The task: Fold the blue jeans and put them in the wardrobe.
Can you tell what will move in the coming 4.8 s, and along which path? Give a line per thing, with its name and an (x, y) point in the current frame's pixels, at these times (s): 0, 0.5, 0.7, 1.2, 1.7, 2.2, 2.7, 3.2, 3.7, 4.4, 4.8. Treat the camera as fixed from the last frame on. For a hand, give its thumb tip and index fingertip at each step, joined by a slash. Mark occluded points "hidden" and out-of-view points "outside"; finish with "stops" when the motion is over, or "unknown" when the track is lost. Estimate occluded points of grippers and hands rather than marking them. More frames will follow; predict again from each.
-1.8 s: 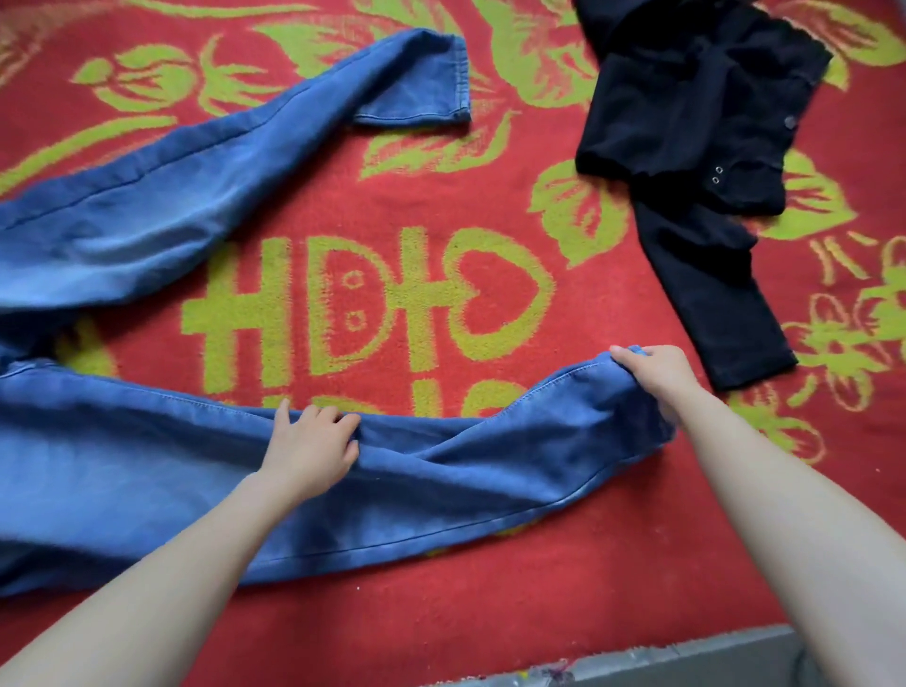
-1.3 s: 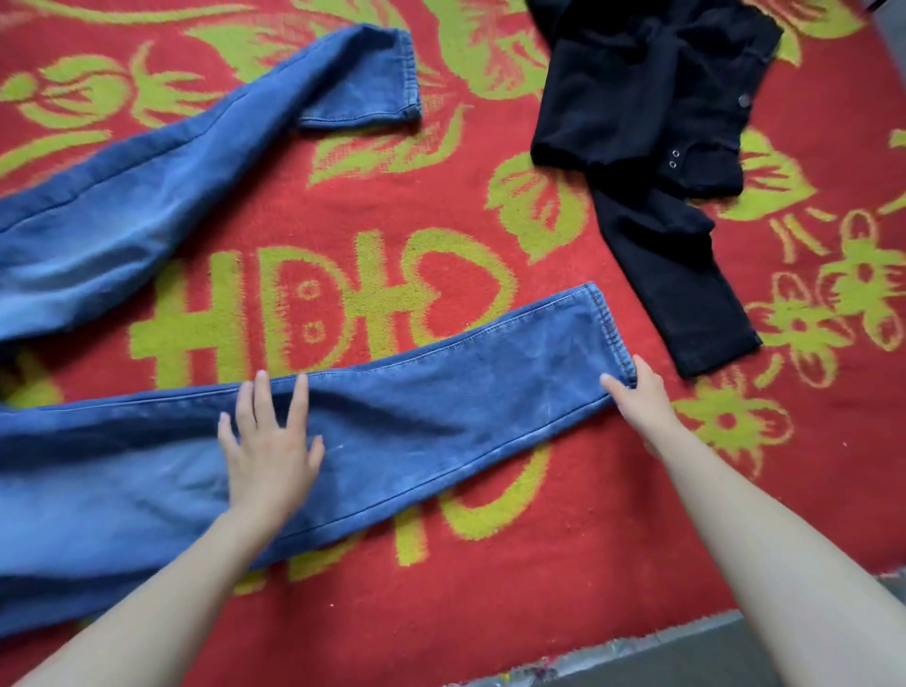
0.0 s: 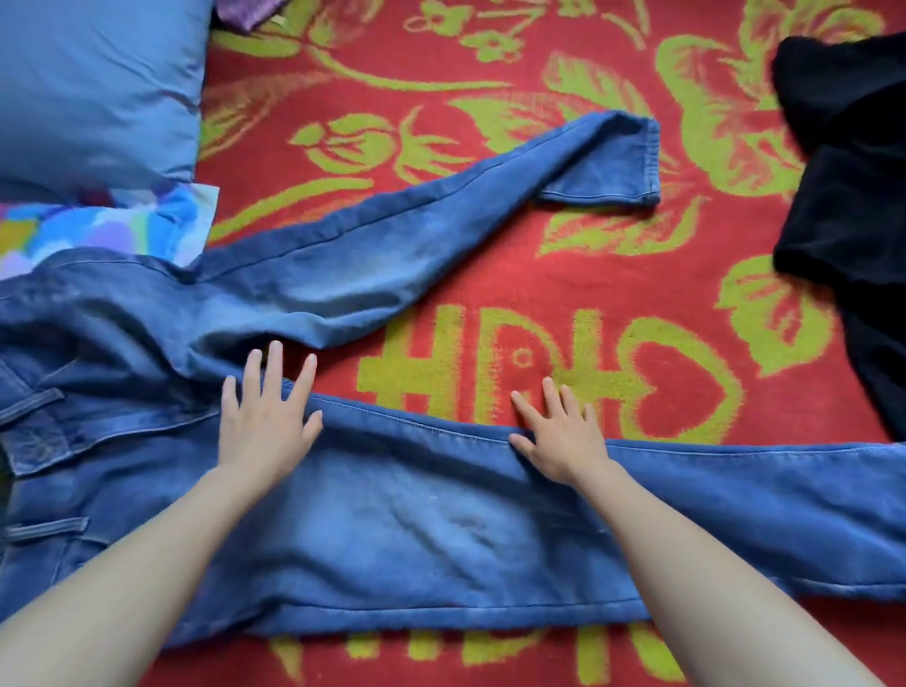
blue jeans: (382, 496) (367, 489) (347, 489) (325, 526) (381, 536) (327, 544) (345, 576) (345, 589) (347, 560) (450, 576) (489, 556)
left hand: (305, 436)/(301, 375) (271, 357)/(289, 358) (270, 425)/(293, 404) (287, 552)/(282, 546) (294, 466)/(321, 431) (196, 514)/(168, 479) (179, 582)/(168, 566) outside/(186, 614) (414, 563)/(413, 537) (473, 517)/(483, 536) (520, 467)/(509, 490)
right hand: (510, 429)/(512, 387) (504, 427)/(512, 391) (496, 398)/(514, 390) (431, 378)/(440, 381) (517, 470)/(537, 507) (576, 421)/(582, 415) (654, 516)/(711, 464) (744, 601)/(735, 596) (763, 557)/(812, 507) (896, 547)/(901, 560) outside

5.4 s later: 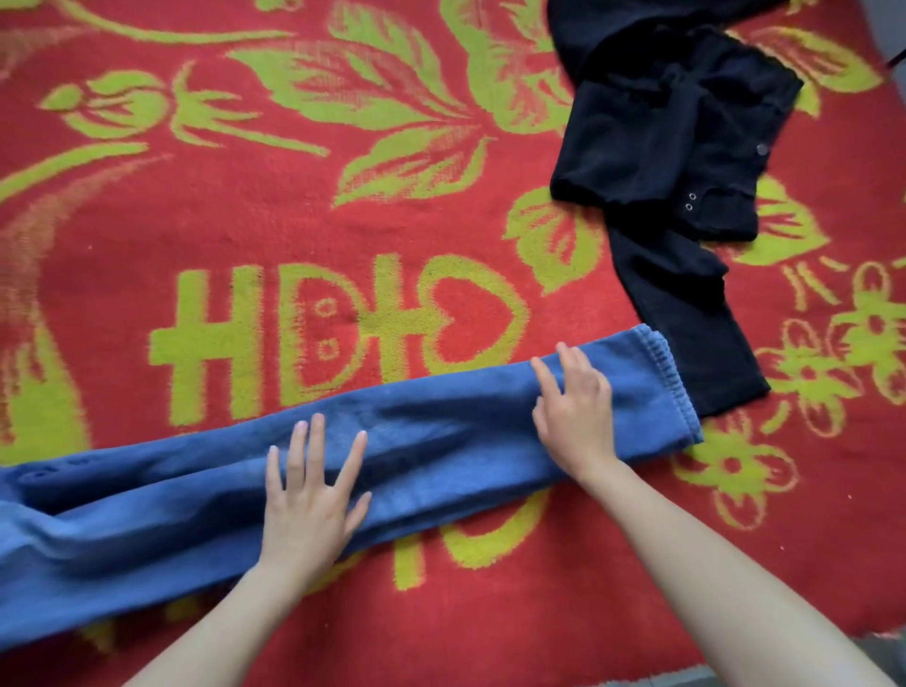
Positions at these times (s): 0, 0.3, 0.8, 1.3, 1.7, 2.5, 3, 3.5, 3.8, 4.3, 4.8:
blue jeans: (234, 503) (210, 508) (225, 510) (123, 543) (101, 562) (56, 544) (72, 516) (85, 495) (64, 497) (145, 485) (196, 473)
left hand: (363, 489)/(353, 431) (288, 547)/(300, 529) (296, 614)/(296, 534) outside outside outside outside outside outside outside (353, 513)/(343, 447)
right hand: (546, 400)/(540, 364) (485, 422)/(487, 372) (414, 563)/(429, 513) (218, 540)/(235, 508) (31, 474)/(105, 484) (51, 409)/(43, 427) (145, 410)/(191, 381) (175, 359)/(218, 354) (91, 490)/(146, 452) (388, 434)/(423, 396) (642, 448)/(673, 421)

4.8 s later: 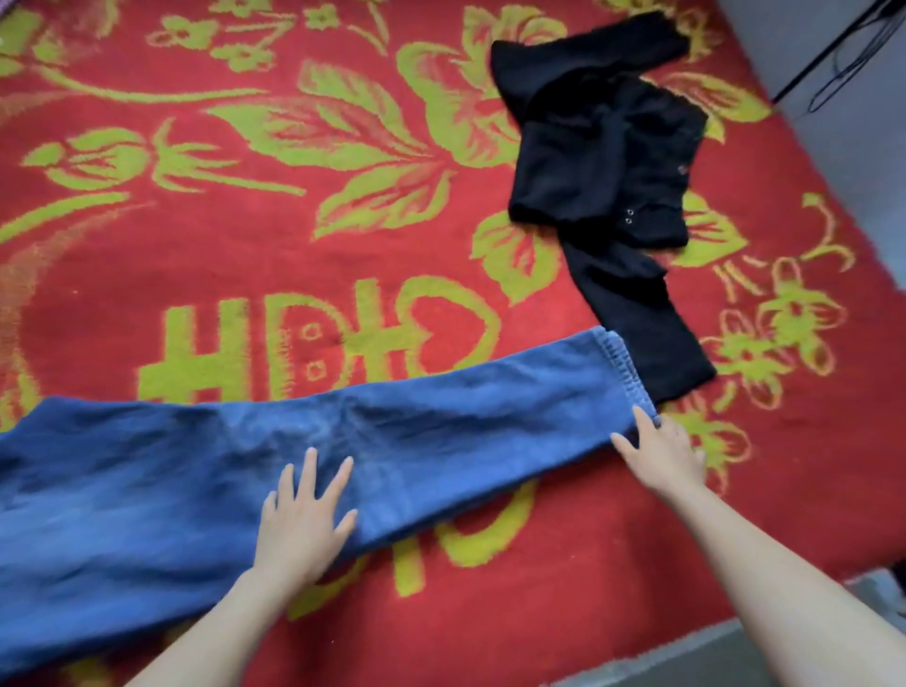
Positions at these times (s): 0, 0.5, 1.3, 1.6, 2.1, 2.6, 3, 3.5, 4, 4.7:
blue jeans: (198, 496) (260, 471) (272, 479) (226, 486) (198, 501) (184, 500) (188, 501) (175, 513) (140, 521) outside
left hand: (354, 523)/(340, 461) (412, 463)/(409, 410) (435, 512)/(436, 450) (446, 476)/(434, 475) (409, 450)/(388, 459) (334, 507)/(319, 495) (389, 514)/(360, 477) (371, 442)/(351, 389) (407, 533)/(356, 472) (213, 589)/(157, 516)
right hand: (615, 432)/(639, 406) (631, 396)/(642, 406) (646, 386)/(651, 389) (479, 420)/(487, 414) (483, 468)/(467, 451) (452, 476)/(456, 431) (465, 473)/(466, 429) (472, 483)/(497, 431) (419, 492)/(444, 488) (311, 481)/(308, 471)

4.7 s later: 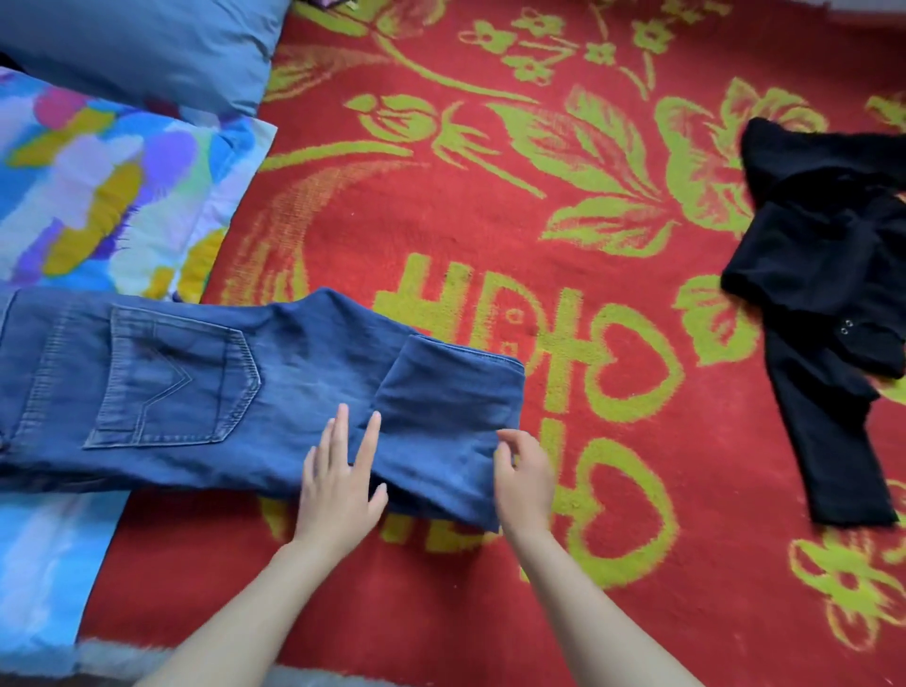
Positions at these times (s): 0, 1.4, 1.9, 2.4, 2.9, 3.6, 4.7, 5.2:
blue jeans: (262, 397) (230, 398) (134, 387) (79, 406) (80, 397) (100, 383) hidden hidden
left hand: (383, 493)/(370, 414) (328, 449)/(308, 407) (356, 474)/(335, 464) (140, 543)/(149, 535) (91, 506)/(119, 455) (108, 448)/(143, 435) outside unknown
right hand: (501, 443)/(494, 433) (442, 476)/(445, 459) (263, 375)/(327, 316) (205, 471)/(187, 435) (233, 521)/(210, 482) (263, 496)/(204, 455) outside unknown

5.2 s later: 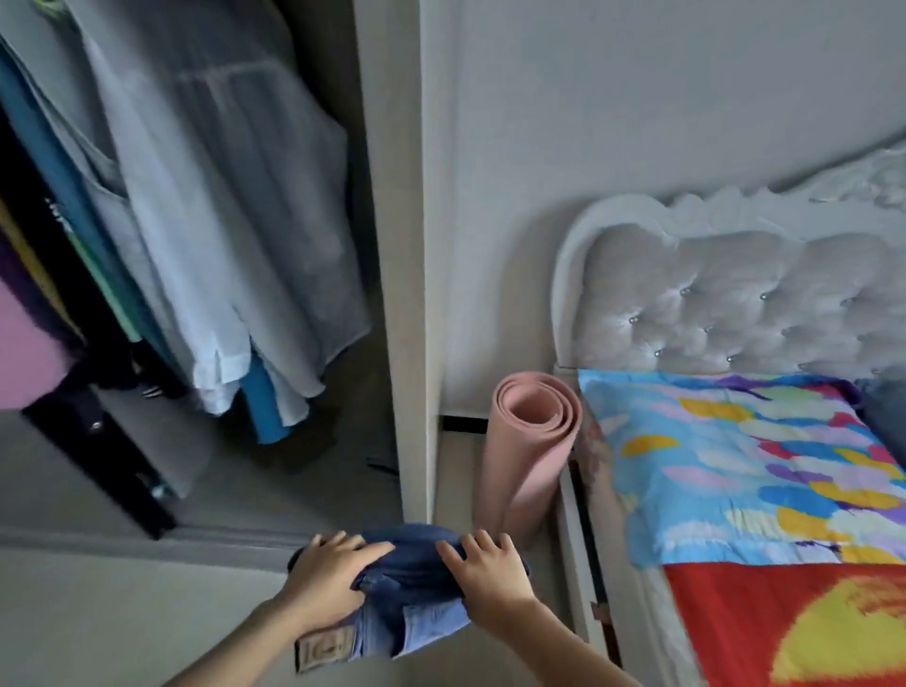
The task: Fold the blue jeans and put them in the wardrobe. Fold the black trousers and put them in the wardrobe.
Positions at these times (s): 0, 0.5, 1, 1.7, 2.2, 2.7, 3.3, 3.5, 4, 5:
blue jeans: (403, 584) (197, 554) (242, 494) (337, 446) (371, 495) (381, 476) (357, 459) (357, 459) (357, 459) hidden
left hand: (369, 581)/(397, 535) (136, 653)/(201, 575) (191, 577)/(240, 529) (313, 480)/(330, 467) (334, 542)/(350, 515) (348, 504)/(361, 479) (318, 510)/(339, 489) (316, 497)/(337, 471) (313, 500)/(338, 471) outside
right hand: (476, 666)/(449, 561) (255, 638)/(257, 553) (292, 565)/(291, 514) (363, 477)/(365, 466) (377, 549)/(383, 521) (389, 516)/(394, 493) (372, 515)/(381, 485) (355, 504)/(366, 472) (377, 552)/(413, 508) unknown

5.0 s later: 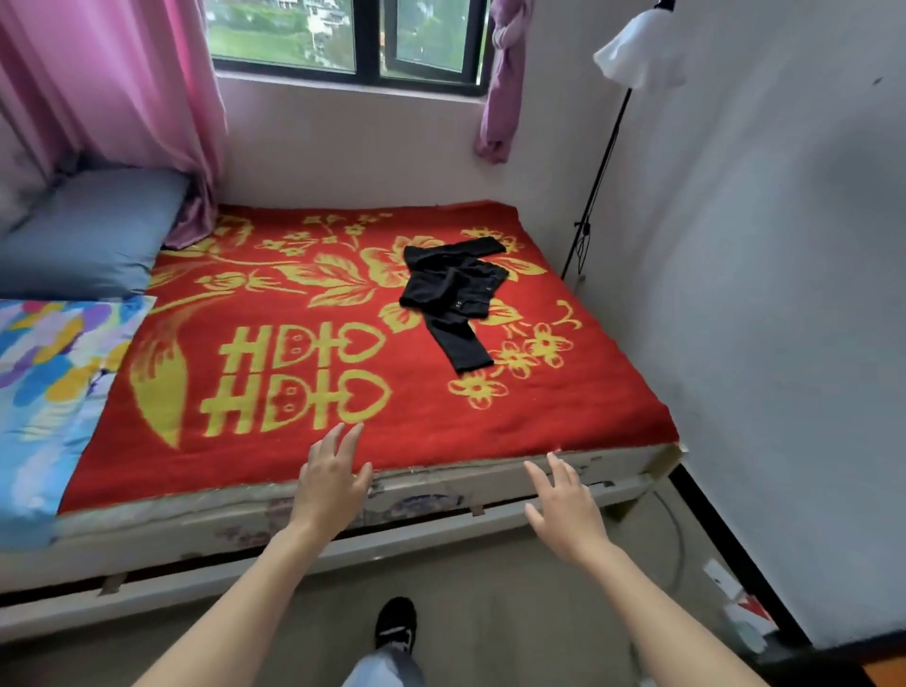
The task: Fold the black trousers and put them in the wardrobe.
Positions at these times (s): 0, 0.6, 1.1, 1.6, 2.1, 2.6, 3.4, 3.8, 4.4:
black trousers: (453, 288) (453, 288) (453, 288) (453, 288) (453, 288) (458, 288) (469, 269) (473, 263) (409, 243)
left hand: (368, 460)/(356, 419) (383, 328)/(371, 307) (416, 282)/(404, 266) (436, 294)/(426, 284) (405, 305)/(392, 298) (390, 335)/(374, 328) (460, 300)/(447, 276) (474, 238)/(461, 225) (385, 217)/(384, 218)
right hand: (525, 496)/(526, 450) (522, 341)/(524, 316) (522, 295)/(520, 279) (514, 306)/(508, 298) (483, 310)/(479, 304) (484, 315)/(479, 320) (484, 281)/(478, 285) (487, 219)/(484, 224) (427, 114)/(421, 114)

